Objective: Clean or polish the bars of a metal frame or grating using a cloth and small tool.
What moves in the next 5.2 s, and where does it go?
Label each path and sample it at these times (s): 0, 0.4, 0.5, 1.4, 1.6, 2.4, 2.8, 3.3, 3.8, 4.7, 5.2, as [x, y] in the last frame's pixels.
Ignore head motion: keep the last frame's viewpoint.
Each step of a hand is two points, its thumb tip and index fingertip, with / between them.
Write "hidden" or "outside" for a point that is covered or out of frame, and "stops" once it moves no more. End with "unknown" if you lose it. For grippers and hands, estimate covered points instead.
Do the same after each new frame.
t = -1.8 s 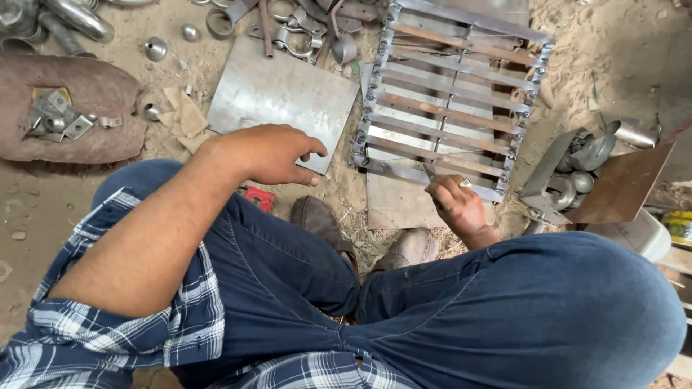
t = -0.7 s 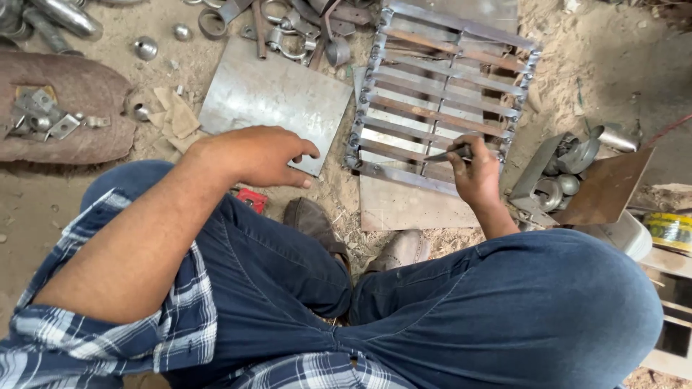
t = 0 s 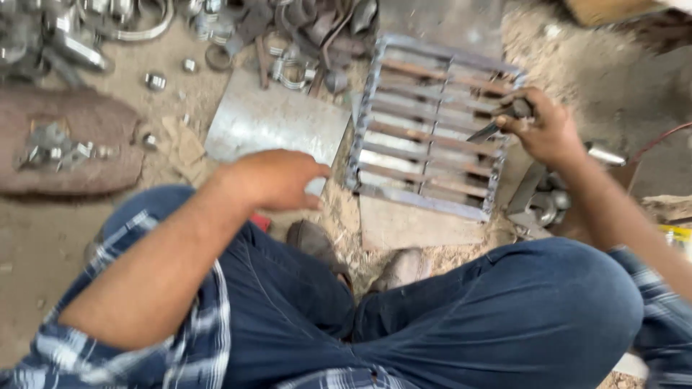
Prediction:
small dark metal chipping tool: [501, 122] [487, 81] [479, 91] [452, 95] [449, 97] [471, 71] [459, 78] [469, 61] [461, 84] [494, 38] [475, 59]
left hand: [320, 211]/[331, 179] [381, 237]/[397, 197] [369, 229]/[379, 194] [382, 255]/[390, 221] [381, 254]/[388, 220] [385, 264]/[391, 227] [372, 258]/[377, 224] [372, 256]/[376, 222] [371, 255]/[375, 220] [368, 254]/[370, 217] [364, 249]/[368, 213]
right hand: [496, 123]/[509, 104] [487, 86]/[498, 76] [482, 102]/[490, 96] [450, 107]/[448, 92] [448, 112]/[450, 103] [471, 80]/[476, 74] [464, 91]/[463, 81] [464, 75]/[468, 57] [468, 95]/[461, 81] [488, 35]/[498, 43] [477, 48]/[487, 57]

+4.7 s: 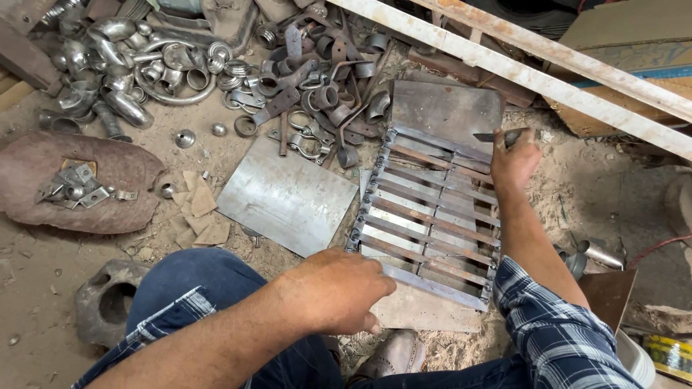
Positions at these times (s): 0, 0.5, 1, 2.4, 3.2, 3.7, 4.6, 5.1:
small dark metal chipping tool: [501, 137] [483, 152] [463, 158] [457, 140] [460, 134] [458, 130] [459, 125] [450, 147]
left hand: [373, 335]/[378, 295] [370, 329]/[377, 291] [368, 322]/[372, 287] [363, 279]/[357, 258] [361, 277]/[358, 256] stops
right hand: [496, 134]/[504, 142] [485, 143]/[493, 152] [459, 161]/[472, 153] [455, 143]/[450, 130] [459, 138]/[455, 123] [460, 132]/[456, 123] [458, 126]/[451, 112] [450, 139]/[439, 134]

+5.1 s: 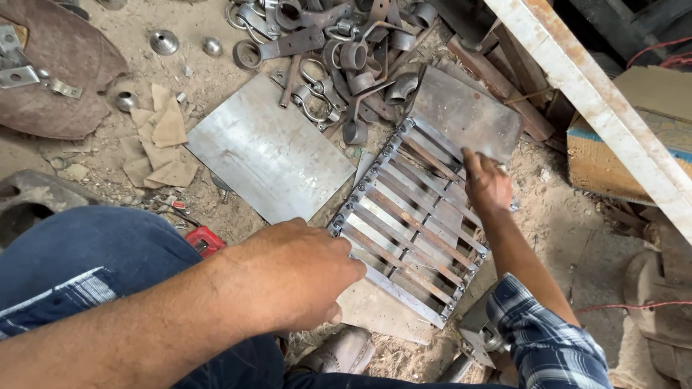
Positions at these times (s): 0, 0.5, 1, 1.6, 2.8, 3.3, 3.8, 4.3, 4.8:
small dark metal chipping tool: [467, 170] [452, 175] [440, 174] [476, 183] [473, 174] [464, 174] [543, 242] [569, 313] [512, 307]
left hand: [325, 313]/[330, 281] [323, 314]/[326, 282] [328, 321]/[338, 284] [323, 317]/[330, 284] [327, 324]/[337, 288] [329, 325]/[338, 287] [325, 328]/[335, 290] [326, 342]/[355, 291] [321, 349]/[348, 294]
right hand: [470, 161]/[461, 150] [470, 182]/[451, 167] [453, 183]/[429, 167] [475, 189]/[459, 174] [470, 187]/[455, 168] [467, 181]/[458, 168] [542, 238]/[554, 246] [560, 314]/[581, 317] [513, 310]/[528, 299]

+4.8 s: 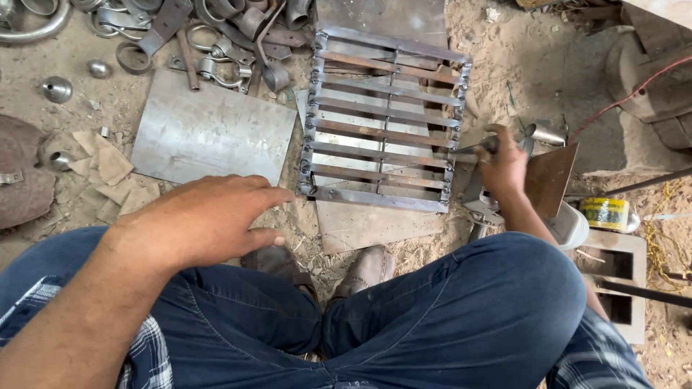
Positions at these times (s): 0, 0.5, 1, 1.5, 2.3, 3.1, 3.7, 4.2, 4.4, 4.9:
small dark metal chipping tool: [476, 148] [483, 150] [479, 153] [465, 166] [466, 174] [464, 177] [467, 179] [464, 198] [456, 200] [463, 201]
left hand: [279, 243]/[290, 198] [276, 242]/[288, 199] [272, 242]/[286, 199] [276, 241]/[285, 198] [280, 239]/[291, 197] [283, 244]/[296, 203] [285, 252]/[294, 215] stops
right hand: [478, 150]/[486, 133] [483, 152]/[495, 143] [470, 155]/[482, 147] [474, 162]/[480, 153] [462, 174]/[475, 172] [462, 177]/[479, 177] [460, 179]/[471, 175] [460, 200]/[473, 196] [460, 204]/[469, 203] [459, 204]/[469, 204]

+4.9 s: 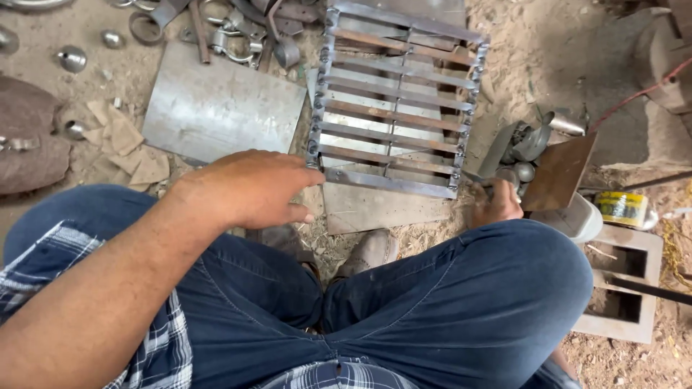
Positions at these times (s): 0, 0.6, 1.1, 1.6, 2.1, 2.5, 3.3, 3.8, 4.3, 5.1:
small dark metal chipping tool: [479, 182] [476, 183] [462, 189] [482, 184] [470, 193] [472, 179] [521, 64] [500, 65] [515, 48] [512, 46]
right hand: [475, 184]/[485, 185] [471, 184]/[480, 183] [466, 192]/[477, 187] [474, 188]/[484, 187] [469, 196]/[480, 191] [470, 179]/[483, 172] [518, 74]/[528, 63] [521, 58]/[524, 50] [526, 51]/[528, 43] [518, 52]/[524, 42]

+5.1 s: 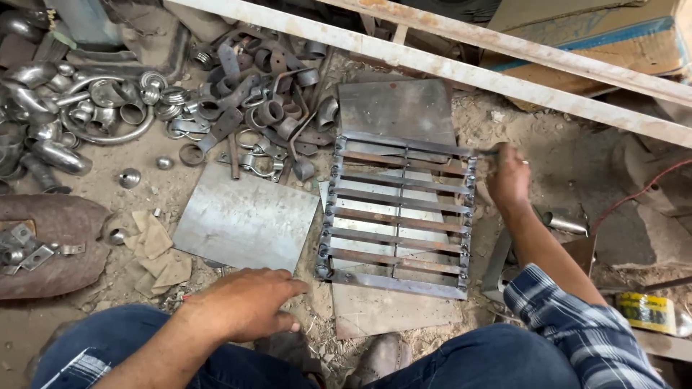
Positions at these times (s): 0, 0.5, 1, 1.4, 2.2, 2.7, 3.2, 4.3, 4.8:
small dark metal chipping tool: [488, 152] [493, 156] [491, 162] [480, 168] [484, 178] [471, 194] [476, 197] [482, 174] [485, 175]
right hand: [493, 158]/[497, 149] [494, 162]/[498, 155] [493, 171]/[496, 161] [491, 171]/[491, 159] [488, 187]/[488, 174] [485, 203]/[484, 189] [486, 201]/[484, 190] [483, 169]/[495, 154] [486, 173]/[492, 158]

